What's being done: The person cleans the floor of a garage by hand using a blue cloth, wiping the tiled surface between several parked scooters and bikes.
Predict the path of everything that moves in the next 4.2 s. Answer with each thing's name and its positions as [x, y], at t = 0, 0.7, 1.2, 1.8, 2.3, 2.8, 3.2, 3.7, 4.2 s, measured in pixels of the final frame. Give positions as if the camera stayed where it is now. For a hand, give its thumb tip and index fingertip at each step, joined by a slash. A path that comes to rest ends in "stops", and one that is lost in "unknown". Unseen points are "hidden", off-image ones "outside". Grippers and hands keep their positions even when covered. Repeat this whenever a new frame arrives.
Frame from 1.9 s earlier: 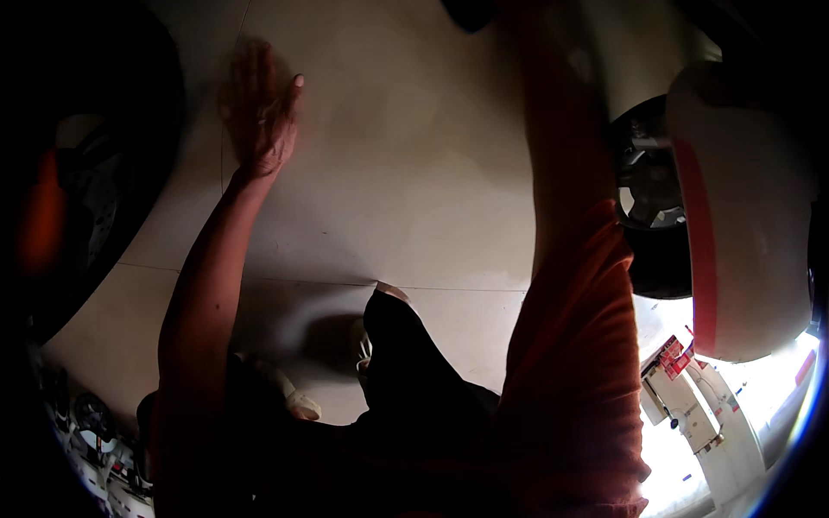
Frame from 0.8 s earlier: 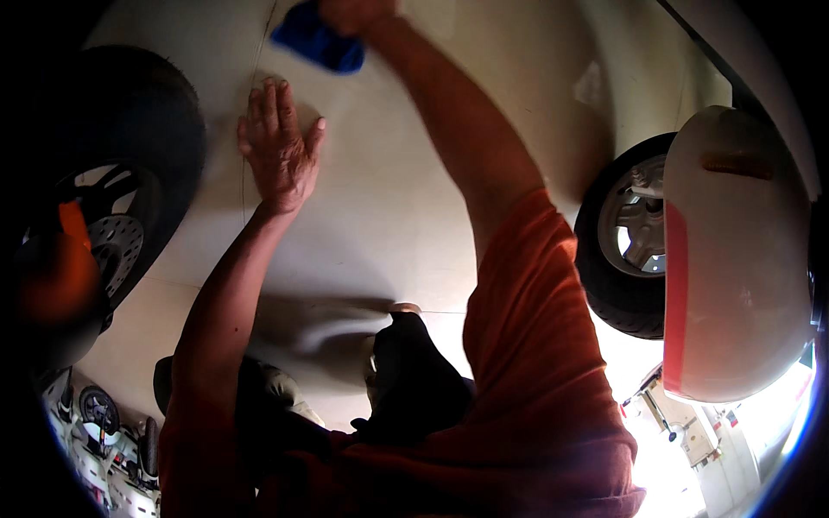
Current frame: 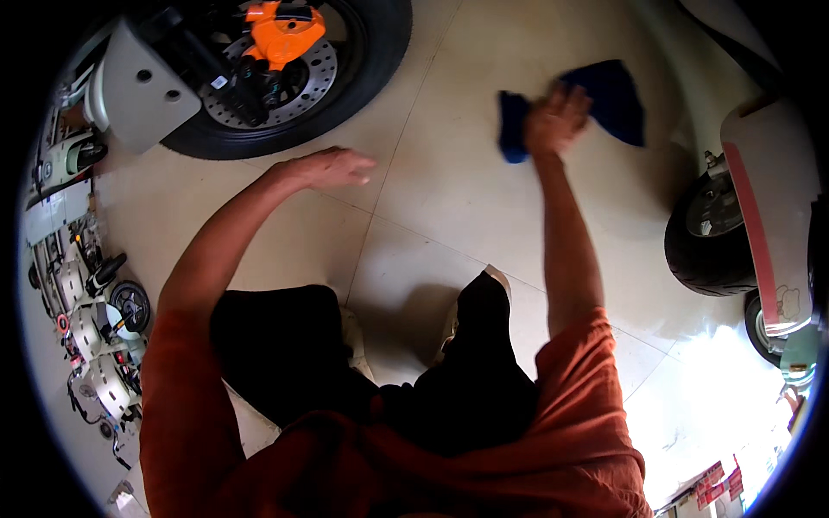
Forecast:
blue cleaning cloth: [576, 107] [580, 84] [516, 135] [490, 145] [529, 62] [522, 146] [629, 231] [424, 120] [606, 182]
left hand: [364, 180]/[372, 161] [304, 172]/[308, 151] [331, 191]/[338, 166] [302, 202]/[305, 187] [291, 221]/[296, 199] [295, 217]/[306, 194] [286, 222]/[293, 200] [296, 236]/[306, 215] [283, 239]/[290, 217]
right hand: [543, 100]/[559, 83] [575, 92]/[584, 75] [492, 155]/[500, 127] [474, 163]/[479, 134] [483, 67]/[492, 46] [514, 161]/[529, 133] [626, 218]/[651, 222] [403, 149]/[412, 122] [600, 203]/[611, 180]

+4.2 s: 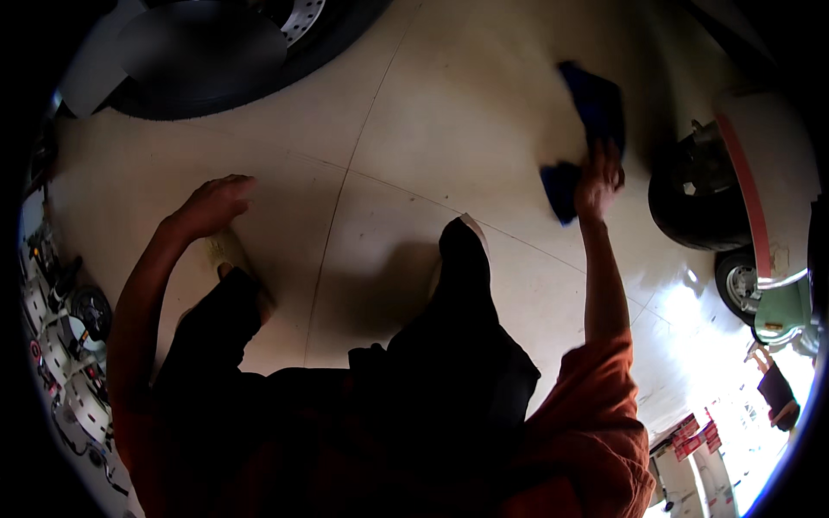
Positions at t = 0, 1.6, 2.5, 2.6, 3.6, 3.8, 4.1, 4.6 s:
blue cleaning cloth: [589, 140] [486, 83] [394, 100] [397, 97] [333, 154] [317, 173] [281, 170] [210, 174]
left hand: [247, 205]/[253, 180] [260, 200]/[266, 177] [270, 192]/[275, 169] [269, 192]/[274, 170] [246, 191]/[252, 166] [242, 171]/[248, 148] [239, 130]/[281, 144] [195, 152]/[211, 148]
right hand: [582, 160]/[595, 138] [462, 89]/[459, 70] [404, 127]/[389, 104] [407, 117]/[394, 93] [344, 187]/[329, 175] [325, 170]/[315, 169] [280, 106]/[269, 116] [240, 187]/[229, 175]

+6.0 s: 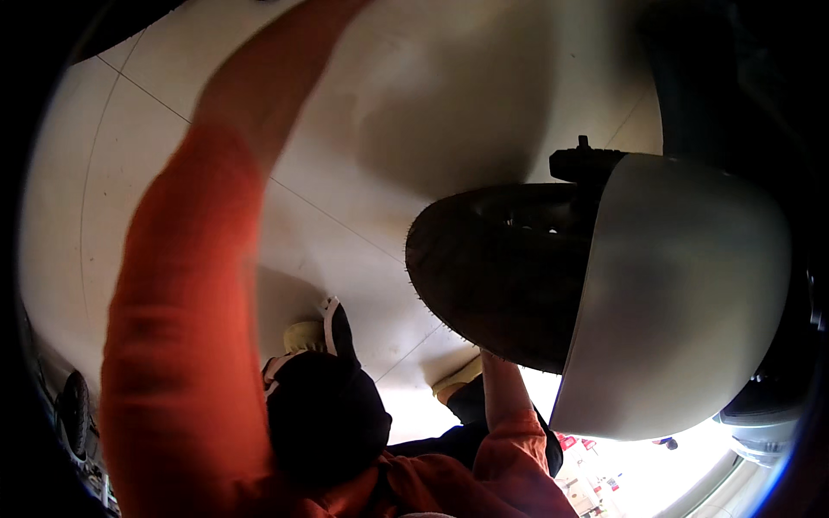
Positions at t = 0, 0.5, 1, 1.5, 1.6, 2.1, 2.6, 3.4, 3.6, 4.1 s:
blue cleaning cloth: hidden [444, 72] [361, 16] [292, 3] outside outside outside [556, 12] [583, 44] hidden
left hand: outside [463, 124]/[491, 99] [393, 42]/[406, 11] outside outside unknown
right hand: [463, 288]/[484, 264] [464, 286]/[485, 262] [463, 259]/[480, 233] [440, 247]/[464, 195] [445, 249]/[465, 197] [454, 274]/[468, 240] [373, 243]/[412, 233] [386, 139]/[418, 123] stops

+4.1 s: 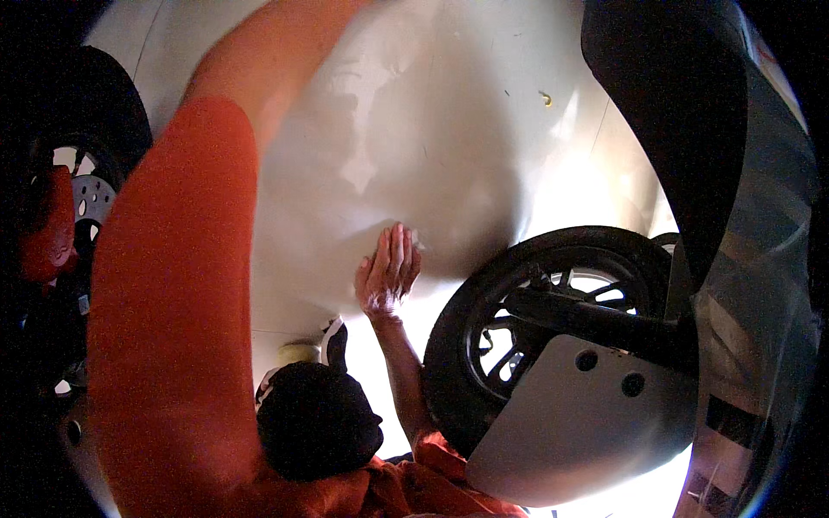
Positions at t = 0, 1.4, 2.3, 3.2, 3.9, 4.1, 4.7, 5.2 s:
blue cleaning cloth: hidden [492, 81] [545, 178] hidden [238, 85] [170, 39] [269, 115] [323, 2]
left hand: outside [490, 129]/[510, 112] [536, 218]/[558, 206] outside [275, 94]/[252, 64] outside [304, 133]/[290, 95] outside
right hand: [370, 258]/[389, 232] [374, 255]/[393, 229] [367, 259]/[372, 235] [372, 256]/[376, 231] stops

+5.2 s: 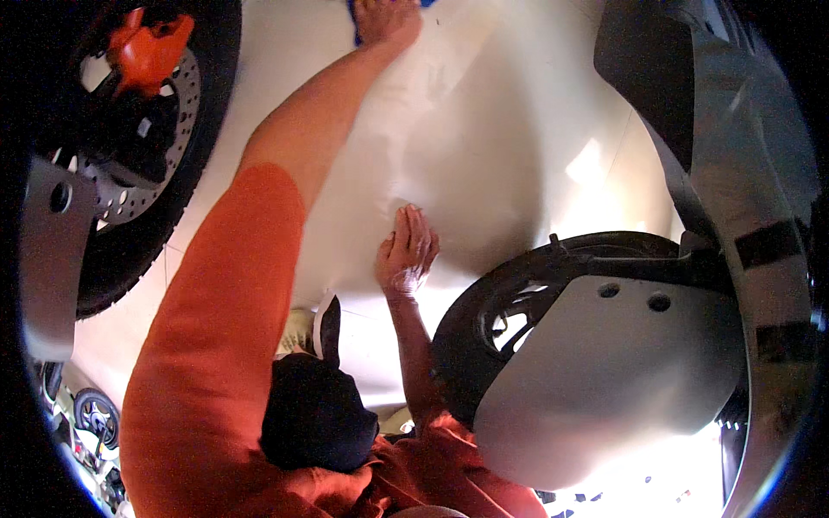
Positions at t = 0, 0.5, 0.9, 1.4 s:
blue cleaning cloth: [386, 13] [549, 70] [510, 84] [303, 166]
left hand: [412, 6]/outside [557, 87]/[568, 67] [503, 117]/[521, 96] [311, 202]/[318, 168]
right hand: [393, 237]/[402, 210] [390, 245]/[402, 216] [392, 238]/[402, 212] [394, 285]/[394, 266]

